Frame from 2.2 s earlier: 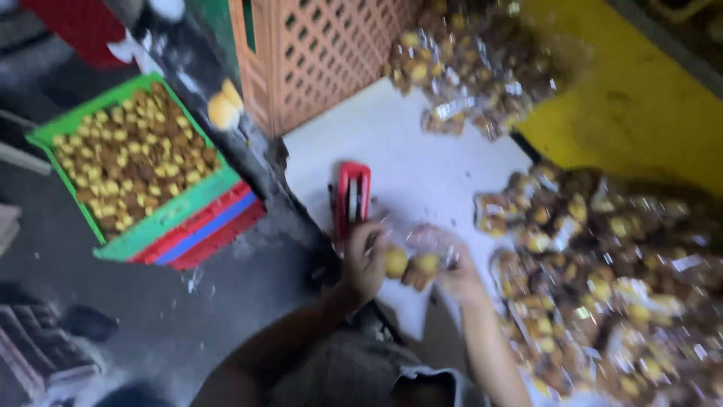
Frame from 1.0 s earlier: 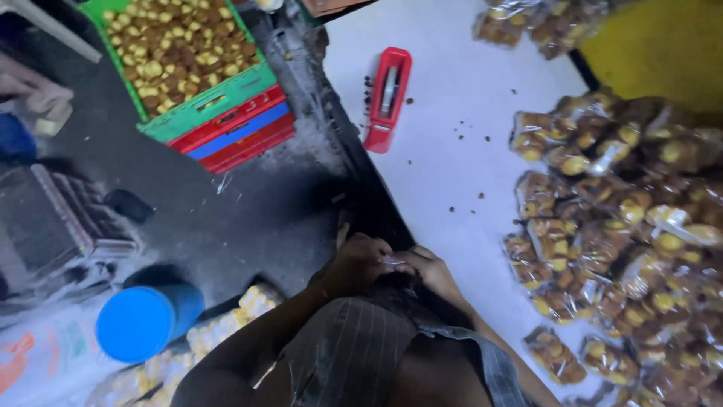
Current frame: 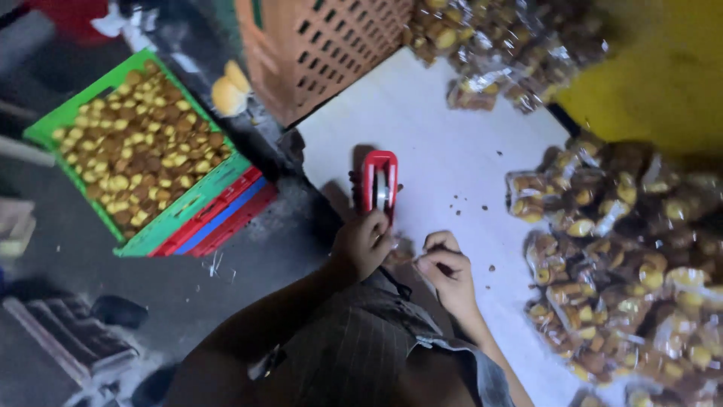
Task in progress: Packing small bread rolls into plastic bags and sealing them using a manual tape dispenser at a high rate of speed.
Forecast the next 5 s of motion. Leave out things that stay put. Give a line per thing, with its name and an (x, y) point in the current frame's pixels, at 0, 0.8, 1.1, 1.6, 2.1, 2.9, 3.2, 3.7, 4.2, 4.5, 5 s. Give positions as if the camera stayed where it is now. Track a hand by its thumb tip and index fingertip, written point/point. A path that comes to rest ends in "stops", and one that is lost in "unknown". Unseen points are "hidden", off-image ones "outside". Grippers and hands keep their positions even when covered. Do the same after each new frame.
clear bag of bread rolls: (471, 94) (507, 146) (488, 330) (461, 374) (426, 353) (402, 251) (489, 240) hidden hidden hidden hidden
clear bag of bread rolls: hidden hidden hidden hidden hidden hidden hidden (469, 64) (506, 318) (474, 381) (462, 391)
left hand: (392, 236)/(383, 236) (503, 153)/(506, 130) (507, 291)/(510, 288) (466, 372)/(466, 359) (428, 357)/(416, 356) (393, 229)/(391, 219) (492, 220)/(502, 212) (492, 58)/(480, 55) (530, 289)/(527, 289) (485, 342)/(471, 348) (451, 375)/(455, 361)
right hand: (415, 254)/(416, 255) (588, 307)/(607, 302) (517, 337)/(514, 333) (465, 346)/(469, 337) (428, 348)/(432, 348) (425, 248)/(418, 251) (501, 228)/(506, 226) (634, 343)/(651, 340) (519, 321)/(520, 305) (486, 365)/(482, 355) (448, 367)/(452, 345)

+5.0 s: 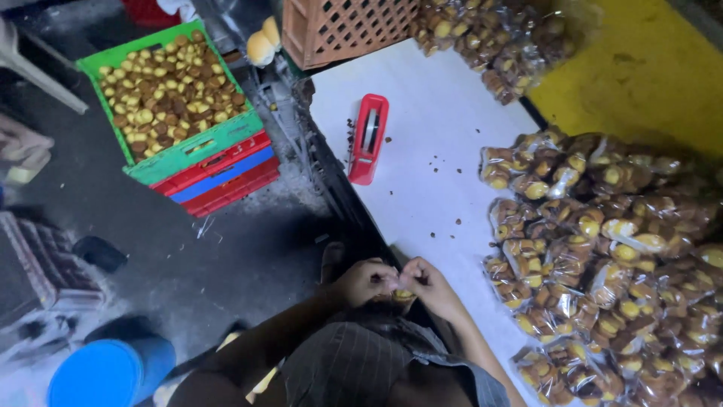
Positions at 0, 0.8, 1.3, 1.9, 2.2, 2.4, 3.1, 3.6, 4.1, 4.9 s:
clear bag of bread rolls: (402, 293) (351, 199) (403, 148) outside outside hidden hidden hidden hidden hidden
clear bag of bread rolls: hidden hidden hidden (569, 34) (583, 47) (513, 200) (403, 275) (370, 248) (354, 179) (610, 210)
left hand: (397, 291)/(403, 281) (348, 199)/(335, 202) (395, 142)/(386, 142) (566, 23)/(573, 1) (590, 45)/(583, 51) (528, 164)/(526, 170) (409, 262)/(411, 257) (371, 228)/(363, 236) (351, 167)/(344, 164) (524, 86)/(514, 50)
right hand: (396, 288)/(404, 271) (364, 155)/(369, 156) (408, 165)/(408, 156) (535, 264)/(542, 260) (494, 241)/(490, 241) (486, 223)/(505, 216) (412, 250)/(424, 252) (370, 234)/(374, 238) (370, 169)/(373, 172) (558, 231)/(598, 236)

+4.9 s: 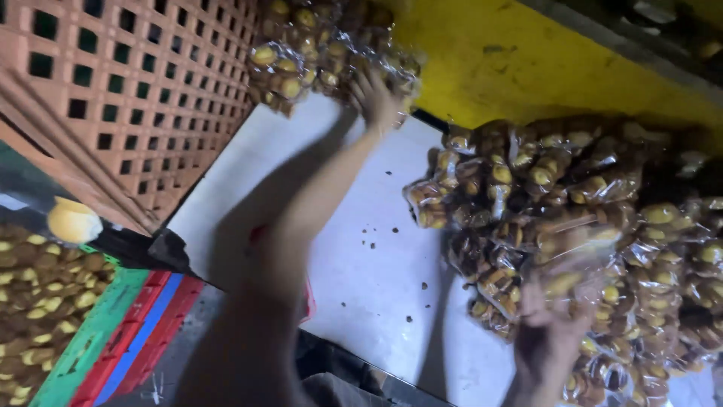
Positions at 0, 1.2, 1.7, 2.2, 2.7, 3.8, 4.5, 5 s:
clear bag of bread rolls: (378, 90) outside outside (329, 364) (325, 299) hidden hidden hidden
clear bag of bread rolls: hidden hidden hidden hidden hidden (460, 259) (415, 405) (373, 385)
left hand: (405, 104)/(377, 77) (418, 401)/(411, 391) outside/(369, 392) (313, 353)/(310, 352) (319, 291)/(314, 288) (455, 232)/(454, 224) (418, 406)/(414, 395) (376, 396)/(360, 374)
right hand: (540, 302)/(575, 283) outside/(416, 400) outside/(382, 399) (304, 298)/(308, 277) (344, 293)/(343, 292) (462, 310)/(480, 285) (398, 367)/(397, 350) (373, 367)/(376, 365)

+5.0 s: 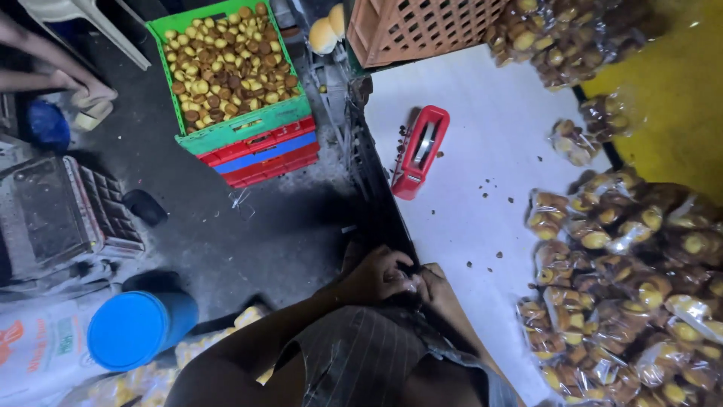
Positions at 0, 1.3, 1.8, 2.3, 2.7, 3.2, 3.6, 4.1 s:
clear bag of bread rolls: (409, 283) (624, 272) hidden hidden hidden hidden hidden hidden
clear bag of bread rolls: (574, 142) (565, 152) (515, 253) (429, 300) (398, 290) (426, 279) (395, 238) (386, 222)
left hand: (411, 284)/(410, 264) (546, 166)/(570, 139) (556, 223)/(568, 224) (436, 305)/(434, 296) (401, 291)/(404, 277) (427, 264)/(418, 263) (381, 225)/(375, 224) (374, 212)/(362, 211)
right hand: (416, 274)/(416, 279) (598, 292)/(620, 298) (523, 264)/(551, 263) (451, 294)/(449, 291) (407, 292)/(411, 277) (429, 265)/(429, 274) (424, 175)/(427, 176) (419, 188)/(423, 191)

